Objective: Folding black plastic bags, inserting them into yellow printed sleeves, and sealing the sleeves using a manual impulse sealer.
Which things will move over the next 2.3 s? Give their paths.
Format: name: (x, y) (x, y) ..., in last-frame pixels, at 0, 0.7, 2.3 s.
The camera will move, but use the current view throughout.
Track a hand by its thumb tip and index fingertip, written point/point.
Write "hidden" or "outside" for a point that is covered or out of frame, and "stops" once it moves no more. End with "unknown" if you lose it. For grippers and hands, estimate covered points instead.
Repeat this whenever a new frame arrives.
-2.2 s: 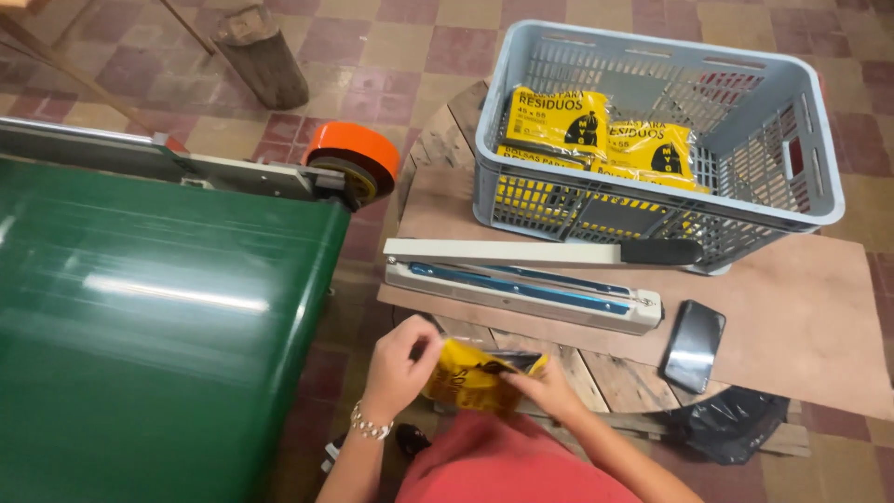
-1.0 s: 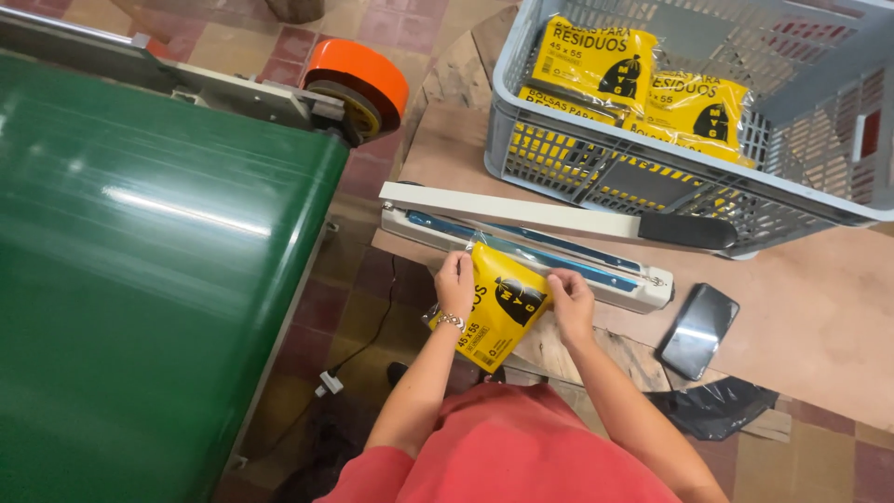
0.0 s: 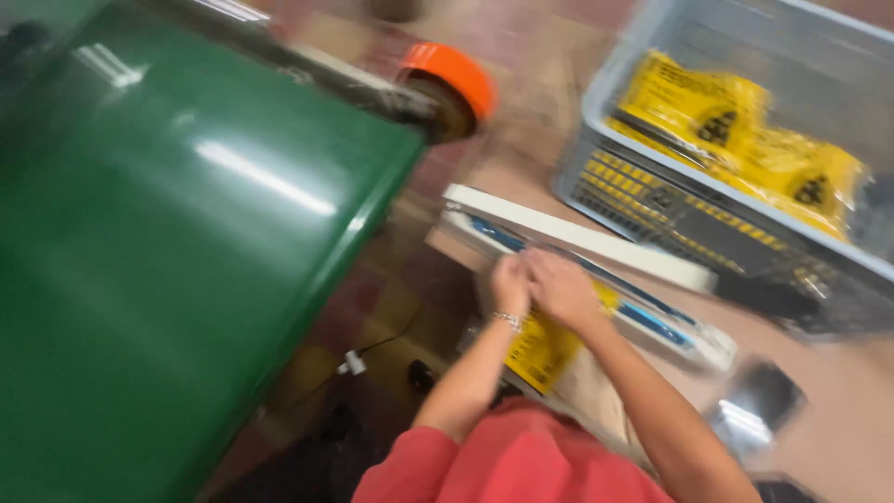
filled yellow printed sleeve: (550, 340) (558, 318) hidden
right hand: (525, 282)/(524, 258) (590, 226)/(595, 219) unknown

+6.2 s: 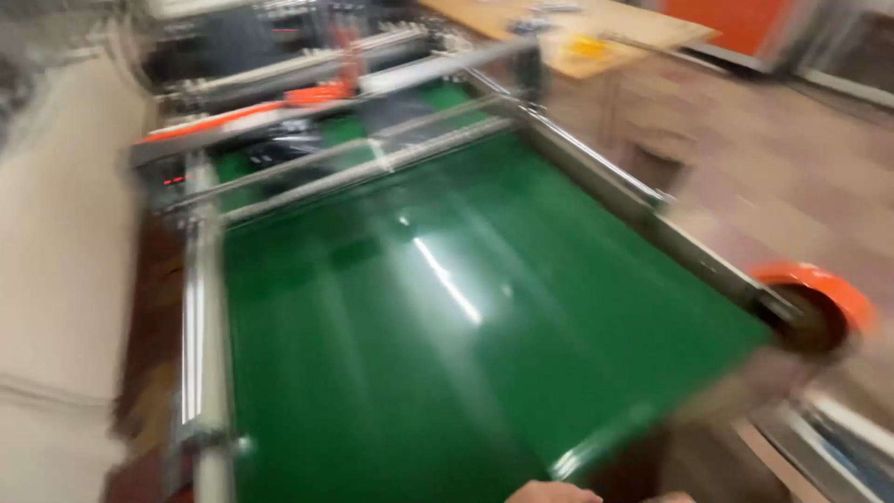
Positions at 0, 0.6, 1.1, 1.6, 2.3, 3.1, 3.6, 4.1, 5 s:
stack of black plastic bags: (289, 151) (289, 151) (289, 151) (289, 151) (355, 383) (357, 378) (355, 375) (356, 368) (355, 364)
left hand: (550, 498)/(539, 464) outside outside outside (401, 480)/(395, 467) (394, 457)/(339, 444) (358, 456)/(362, 455) outside (376, 460)/(360, 414)
right hand: (578, 495)/(606, 493) outside unknown

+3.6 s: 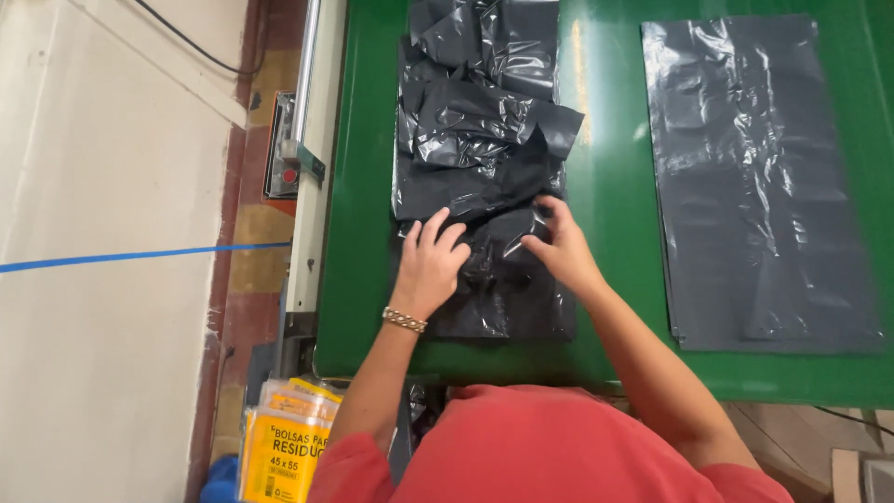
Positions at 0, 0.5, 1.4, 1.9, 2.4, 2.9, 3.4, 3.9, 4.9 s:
stack of black plastic bags: (482, 170) (484, 156) (493, 151) (511, 105) (484, 147) (493, 96) (483, 134) (479, 140) (474, 164)
left hand: (456, 254)/(460, 255) (415, 318)/(420, 300) (474, 269)/(478, 220) (464, 275)/(469, 280) (463, 276)/(464, 284) (456, 308)/(455, 315) (469, 315)/(473, 298) (439, 273)/(439, 261) (435, 228)/(428, 202)
right hand: (524, 242)/(536, 201) (536, 224)/(568, 199) (544, 141)/(540, 127) (540, 264)/(535, 258) (532, 122)/(531, 113) (507, 287)/(517, 290) (489, 125)/(513, 85) (494, 139)/(483, 122) (485, 253)/(486, 233)

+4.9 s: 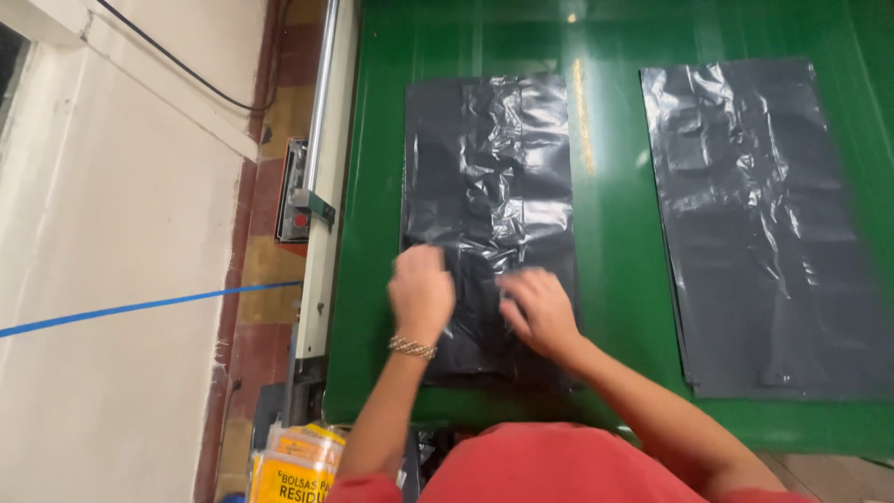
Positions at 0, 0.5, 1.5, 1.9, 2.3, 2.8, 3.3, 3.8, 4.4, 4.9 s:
stack of black plastic bags: (489, 224) (492, 228) (488, 236) (489, 239) (513, 237) (504, 221) (505, 218) (510, 263) (518, 266) (524, 270)
left hand: (448, 274)/(441, 249) (508, 263)/(492, 227) (504, 295)/(472, 258) (482, 405)/(462, 348) (443, 339)/(440, 332) (440, 239)/(435, 230) (430, 240)/(429, 240) (420, 237)/(427, 236) (519, 263)/(506, 229) (476, 324)/(466, 324)
right hand: (499, 304)/(499, 283) (587, 301)/(588, 294) (555, 314)/(587, 271) (551, 320)/(579, 269) (605, 301)/(593, 299) (544, 157)/(584, 135) (536, 135)/(563, 125) (601, 276)/(591, 260) (493, 260)/(503, 220) (501, 345)/(494, 286)

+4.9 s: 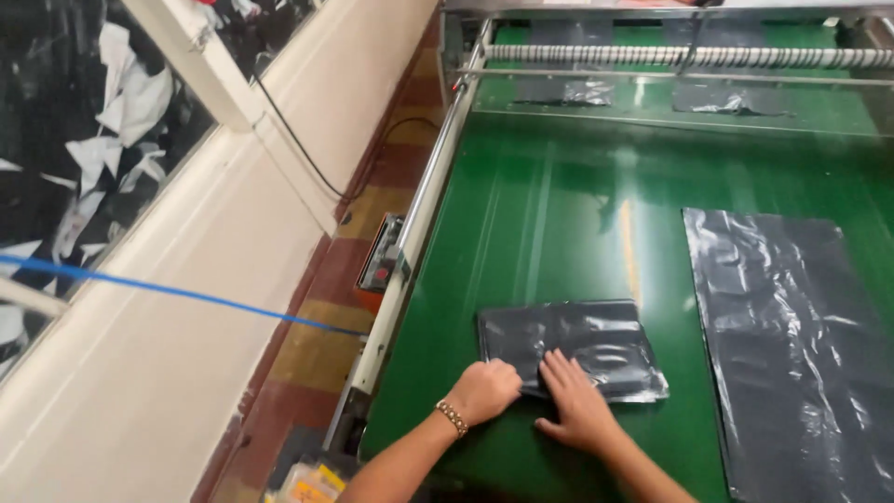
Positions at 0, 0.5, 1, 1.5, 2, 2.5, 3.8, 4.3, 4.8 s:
stack of black plastic bags: (570, 349) (572, 411) (551, 407) stops
stack of black plastic bags: (793, 349) (793, 349) (793, 349) (764, 366) (790, 356) (765, 401) (773, 458) (784, 445) (788, 448)
left hand: (518, 394)/(509, 391) (522, 355)/(531, 403) (506, 376)/(492, 384) (694, 467)/(684, 423) (754, 492)/(759, 484) (745, 386)/(726, 377) (678, 390)/(676, 399) (812, 459)/(805, 413) outside/(759, 467)
right hand: (537, 425)/(539, 362) (595, 461)/(588, 456) (697, 477)/(698, 462) (884, 501)/outside outside outside outside (771, 415)/(775, 385) (817, 475)/(842, 429)

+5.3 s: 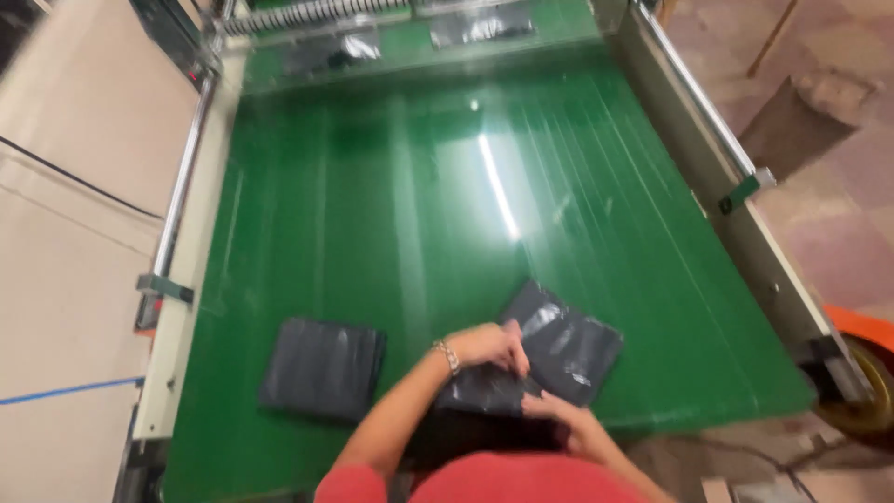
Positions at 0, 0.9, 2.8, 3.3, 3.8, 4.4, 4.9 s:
stack of black plastic bags: (538, 361) (551, 368) hidden (502, 381) (564, 416) (532, 393) (496, 391)
yellow printed sleeve: hidden outside outside (200, 376) (469, 296) (459, 287) (446, 284)
left hand: (518, 360)/(520, 372) (519, 353)/(504, 350) outside (310, 347)/(312, 358) (502, 345)/(490, 335) (507, 331)/(496, 322) (503, 318)/(503, 315)
right hand: (535, 440)/(525, 409) (561, 337)/(561, 310) unknown

